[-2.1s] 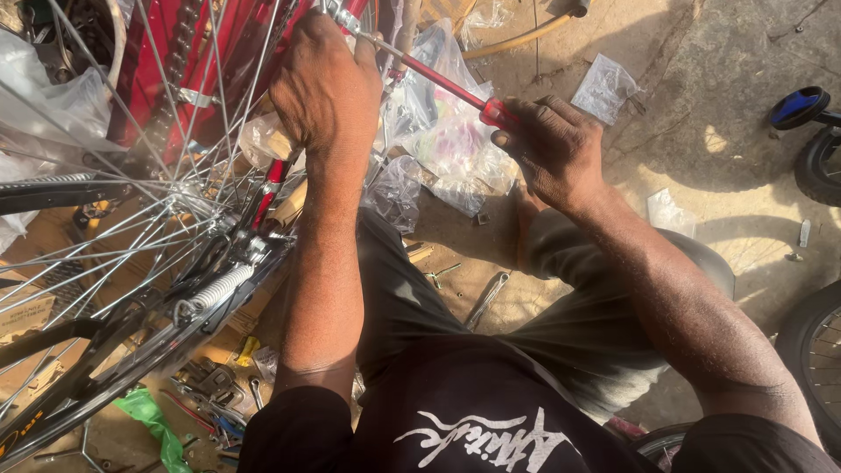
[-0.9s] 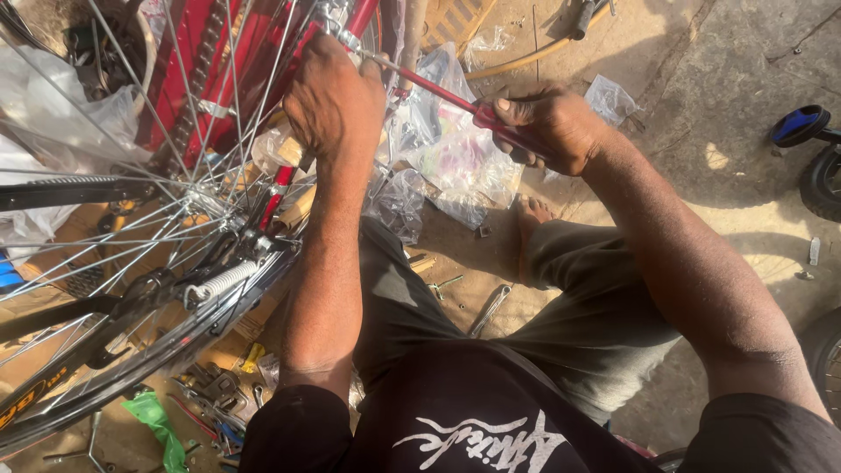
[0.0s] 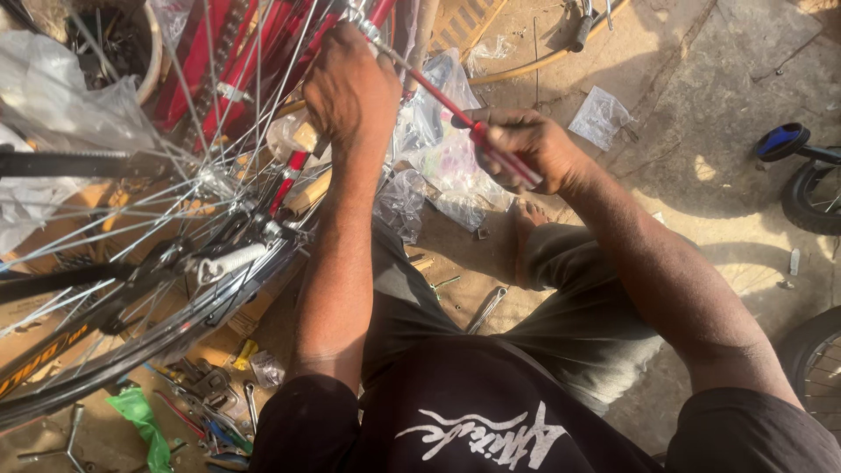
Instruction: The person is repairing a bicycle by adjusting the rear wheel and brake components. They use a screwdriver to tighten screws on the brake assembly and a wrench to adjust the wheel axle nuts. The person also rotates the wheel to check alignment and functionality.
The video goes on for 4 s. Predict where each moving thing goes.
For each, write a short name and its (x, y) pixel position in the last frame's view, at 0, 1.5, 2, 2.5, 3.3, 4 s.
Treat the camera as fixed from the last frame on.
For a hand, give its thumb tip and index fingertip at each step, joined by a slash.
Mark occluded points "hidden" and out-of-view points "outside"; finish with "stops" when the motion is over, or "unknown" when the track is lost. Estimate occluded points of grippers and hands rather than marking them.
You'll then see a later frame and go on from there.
red-handled screwdriver: (457, 113) (426, 226) stops
silver ring wrench: hidden hidden (453, 216) (453, 216) (452, 200) (453, 77)
red bicycle: (223, 151) (222, 125) (238, 129) (253, 133) (256, 127) (222, 160)
left hand: (379, 53)/(350, 40) (389, 61)/(357, 22) unknown
right hand: (486, 134)/(466, 140) (476, 246)/(477, 232) (458, 236)/(461, 229) (406, 212)/(408, 193) (440, 208)/(449, 212) (467, 96)/(458, 86)

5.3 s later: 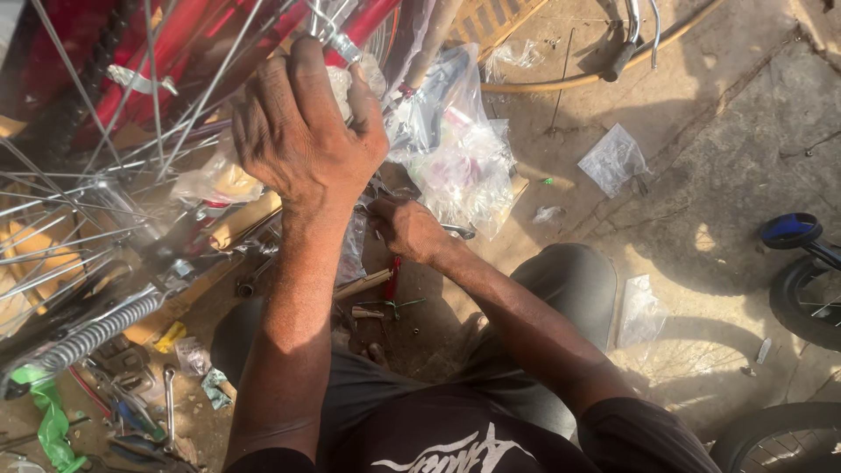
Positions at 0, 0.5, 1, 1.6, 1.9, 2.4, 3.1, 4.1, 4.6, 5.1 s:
steel axle wrench: (384, 196) (369, 205) (383, 264) outside outside outside hidden hidden hidden hidden
red bicycle: (158, 158) (196, 140) outside outside hidden hidden hidden hidden hidden hidden
left hand: (344, 69)/(300, 31) (335, 74)/(302, 43) (335, 66)/(293, 32) (269, 203)/(181, 110) outside outside unknown
right hand: (372, 221)/(370, 209) (360, 219)/(355, 200) (375, 271)/(371, 259) outside outside unknown

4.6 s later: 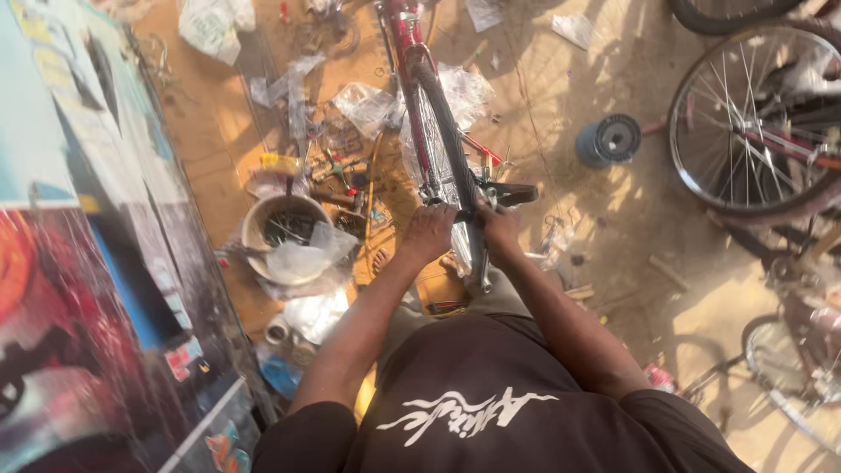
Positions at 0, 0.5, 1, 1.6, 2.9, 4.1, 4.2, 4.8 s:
red bicycle: (427, 105) (423, 98) (426, 88) (479, 66) (482, 97) (476, 139) stops
left hand: (446, 226)/(451, 220) (450, 238)/(451, 228) (466, 229)/(453, 221) (544, 208)/(535, 209) (469, 118)/(473, 111) (466, 162)/(485, 174) stops
right hand: (479, 206)/(475, 216) (483, 217)/(479, 221) (489, 207)/(488, 211) (573, 175)/(573, 181) (570, 185)/(573, 194) (463, 198)/(466, 201) (470, 207)/(470, 213) (456, 197)/(459, 195)

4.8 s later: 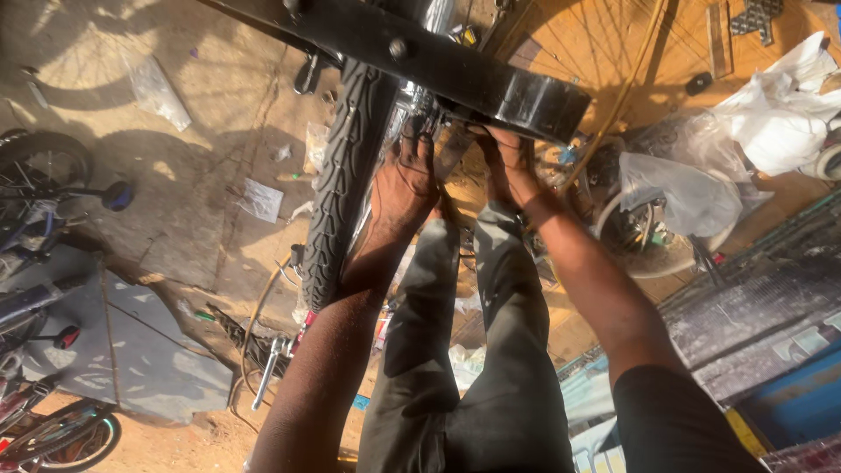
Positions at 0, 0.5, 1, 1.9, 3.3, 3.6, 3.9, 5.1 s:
steel axle wrench: (478, 131) (494, 89) (515, 33) (439, 143) (435, 145) (436, 159) (508, 46) hidden
red bicycle: (368, 145) (362, 151) (356, 152) (349, 150) (344, 147) (349, 152) (339, 154) (338, 147)
right hand: (481, 125)/(475, 121) (543, 91)/(526, 79) (533, 34)/(514, 17) (437, 136)/(438, 140) (442, 129)/(434, 130) (435, 155)/(426, 155) (485, 81)/(465, 87) (489, 82)/(477, 85)

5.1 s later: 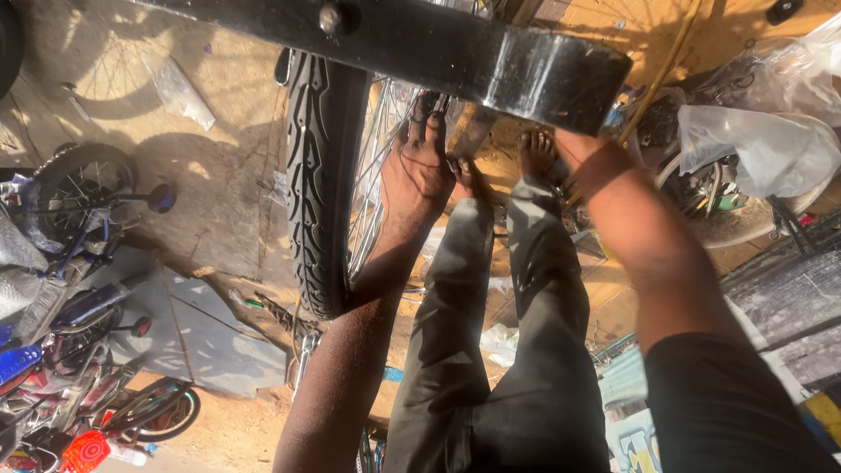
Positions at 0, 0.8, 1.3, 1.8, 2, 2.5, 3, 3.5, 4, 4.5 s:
steel axle wrench: hidden (498, 17) (462, 139) (500, 16) (459, 133) (541, 3) (503, 84) (474, 148) (527, 6) (453, 135)
left hand: (442, 146)/(427, 105) (446, 146)/(427, 103) (445, 143)/(425, 99) (449, 146)/(429, 103) (446, 129)/(423, 98) (449, 159)/(433, 109) (441, 144)/(427, 107) (444, 145)/(428, 99) (448, 158)/(431, 107) (435, 115)/(422, 88)
right hand: (513, 51)/(500, 56) (513, 12)/(491, 43) (465, 134)/(458, 145) (506, 48)/(487, 57) (472, 110)/(453, 130) (504, 86)/(499, 74) (491, 63)/(482, 75) (485, 117)/(474, 153) (486, 38)/(485, 55) (459, 104)/(443, 120)

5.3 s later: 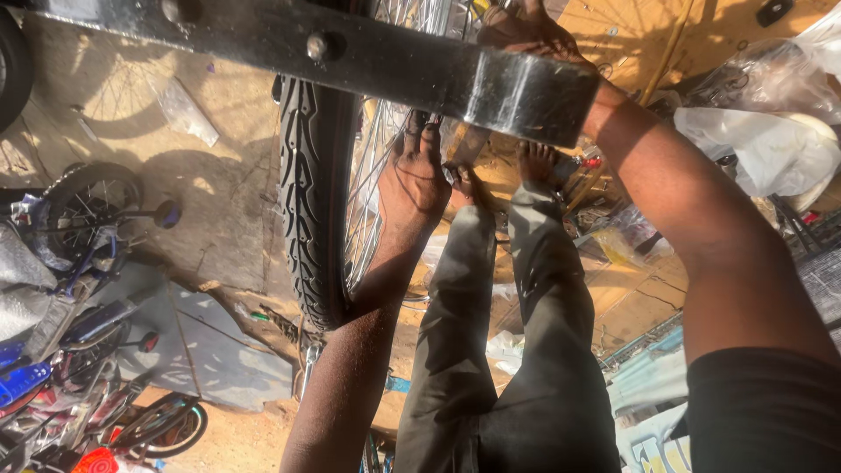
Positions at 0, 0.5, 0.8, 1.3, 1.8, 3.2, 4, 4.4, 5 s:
steel axle wrench: (506, 16) (452, 132) (463, 135) (464, 116) (474, 127) (462, 119) (467, 113) (467, 116) (467, 121)
red bicycle: (342, 164) (353, 164) (367, 153) (378, 161) (380, 165) (368, 161) stops
left hand: (438, 154)/(430, 116) (432, 134)/(423, 118) (420, 129)/(415, 111) (426, 144)/(422, 132) (435, 154)/(431, 138) (426, 135)/(418, 111) (417, 133)/(430, 142) (422, 141)/(427, 139) (418, 142)/(416, 125)
right hand: (482, 46)/(479, 62) (433, 141)/(449, 137) (456, 127)/(449, 133) (448, 127)/(467, 105) (468, 131)/(469, 112) (454, 125)/(454, 118) (472, 106)/(468, 109) (467, 114)/(466, 112) (469, 123)/(459, 134)

